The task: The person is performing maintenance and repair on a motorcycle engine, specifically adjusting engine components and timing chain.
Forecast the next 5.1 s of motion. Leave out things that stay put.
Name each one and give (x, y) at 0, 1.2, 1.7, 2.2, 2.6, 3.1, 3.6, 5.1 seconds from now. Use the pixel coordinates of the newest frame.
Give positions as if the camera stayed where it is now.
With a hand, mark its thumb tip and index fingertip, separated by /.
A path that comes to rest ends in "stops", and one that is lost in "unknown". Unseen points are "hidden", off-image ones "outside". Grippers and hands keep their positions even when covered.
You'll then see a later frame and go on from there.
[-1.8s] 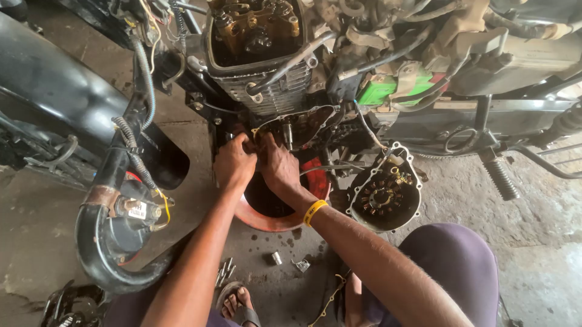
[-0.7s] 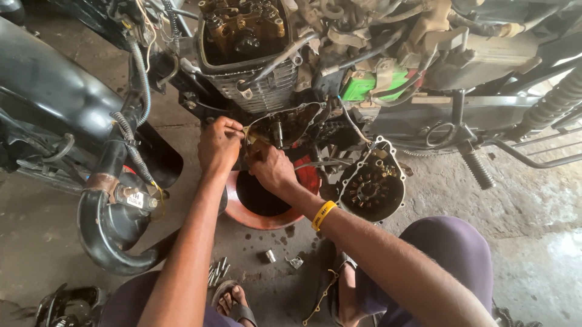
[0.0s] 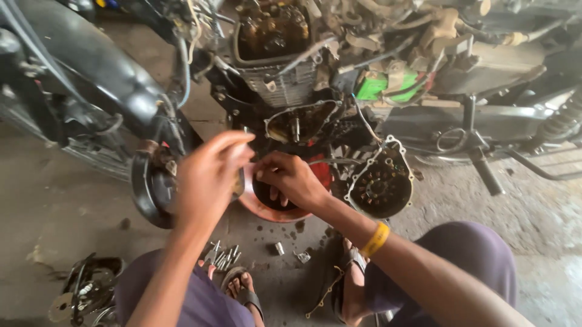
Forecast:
left hand: (241, 146)/(246, 135) (287, 142)/(290, 133) (283, 113)/(280, 112) (283, 109)/(280, 110) (286, 108)/(281, 111) (289, 109)/(282, 112) (285, 111)/(281, 115) (285, 109)/(278, 108)
right hand: (262, 174)/(259, 172) (305, 151)/(304, 138) (313, 148)/(311, 134) (316, 143)/(313, 131) (314, 148)/(314, 138) (308, 149)/(313, 138) (306, 148)/(312, 137) (300, 151)/(305, 144)

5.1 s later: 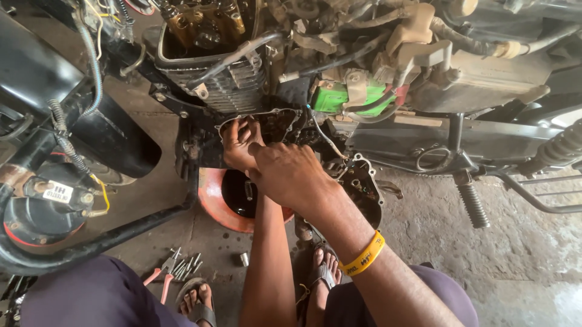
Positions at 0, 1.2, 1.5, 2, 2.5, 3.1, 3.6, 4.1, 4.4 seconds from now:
small silver metal bushing: hidden (251, 127) (257, 157) (249, 209) (246, 192) (265, 176) (269, 177) (263, 175) (242, 152)
left hand: (251, 117)/(242, 115) (254, 133)/(248, 130) (263, 163)/(253, 155) (253, 215)/(239, 203) (253, 198)/(232, 185) (269, 185)/(244, 173) (273, 178)/(251, 175) (269, 183)/(251, 175) (247, 157)/(240, 154)
right hand: (251, 173)/(261, 163) (261, 170)/(257, 147) (304, 146)/(286, 139) (279, 196)/(260, 192) (271, 185)/(254, 175) (276, 166)/(269, 168) (284, 163)/(272, 174) (281, 163)/(268, 171) (349, 109)/(335, 113)

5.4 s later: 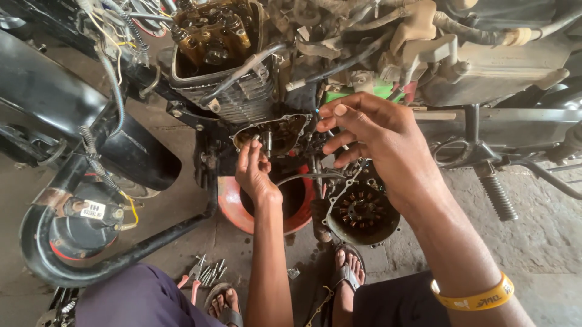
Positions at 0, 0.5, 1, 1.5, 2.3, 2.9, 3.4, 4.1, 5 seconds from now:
left hand: (254, 143)/(253, 140) (260, 128)/(257, 128) (262, 128)/(256, 125) (264, 129)/(256, 126) (258, 128)/(255, 127) (261, 140)/(253, 125) (264, 143)/(254, 124) (269, 142)/(253, 122) (255, 128)/(252, 124)
right hand: (340, 111)/(326, 113) (334, 111)/(320, 117) (329, 112)/(318, 117) (328, 113)/(315, 118) (322, 115)/(312, 119) (318, 115)/(307, 120) (317, 115)/(306, 120) (316, 117)/(304, 121) (292, 149)/(288, 142)

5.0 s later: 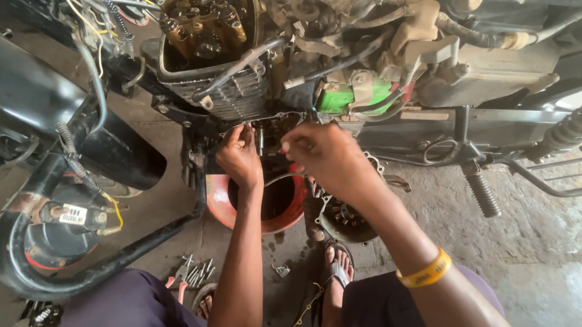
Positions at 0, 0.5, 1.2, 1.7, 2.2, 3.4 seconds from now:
left hand: (248, 124)/(245, 120) (247, 126)/(249, 118) (250, 132)/(249, 129) (249, 131)/(250, 131) (256, 142)/(255, 143) outside
right hand: (290, 147)/(285, 140) (270, 147)/(269, 126) (261, 130)/(261, 121) (259, 133)/(261, 126) (273, 142)/(273, 135) (223, 243)/(211, 235)

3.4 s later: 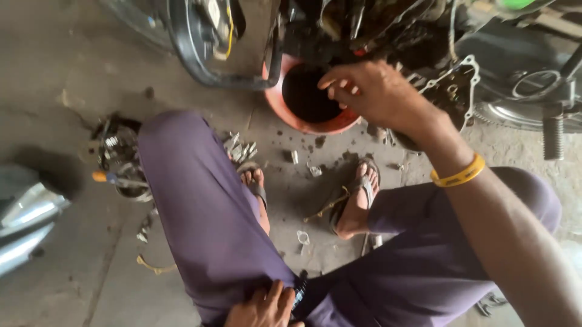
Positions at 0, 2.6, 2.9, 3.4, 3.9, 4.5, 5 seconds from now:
dark metal timing chain: (299, 289) hidden outside outside outside outside outside
right hand: (336, 87)/(323, 79) outside outside outside outside outside/(401, 2) (367, 11)/outside

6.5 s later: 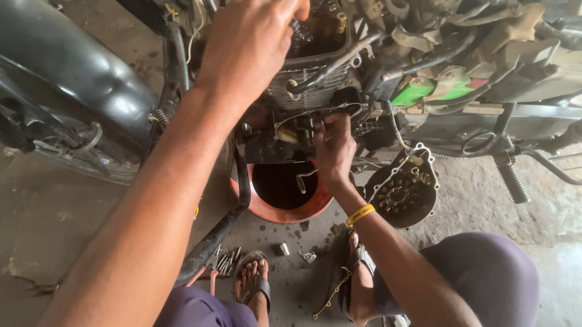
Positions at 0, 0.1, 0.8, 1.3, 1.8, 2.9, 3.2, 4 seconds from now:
dark metal timing chain: (298, 35) (298, 35) (305, 131) (306, 129) (301, 38) (303, 32) (303, 35) (300, 27)
left hand: (284, 18)/(298, 11) (288, 14)/(297, 13) (270, 34)/(295, 33) (286, 28)/(299, 31) (281, 23)/(290, 17) (304, 27)/(293, 15) (302, 34)/(292, 19) (299, 23)/(289, 12)
right hand: (321, 129)/(328, 120) (321, 130)/(329, 122) (313, 154)/(319, 144) (321, 149)/(325, 141) (322, 128)/(326, 121) (308, 130)/(313, 124) (310, 129)/(309, 124) (311, 128)/(307, 124)

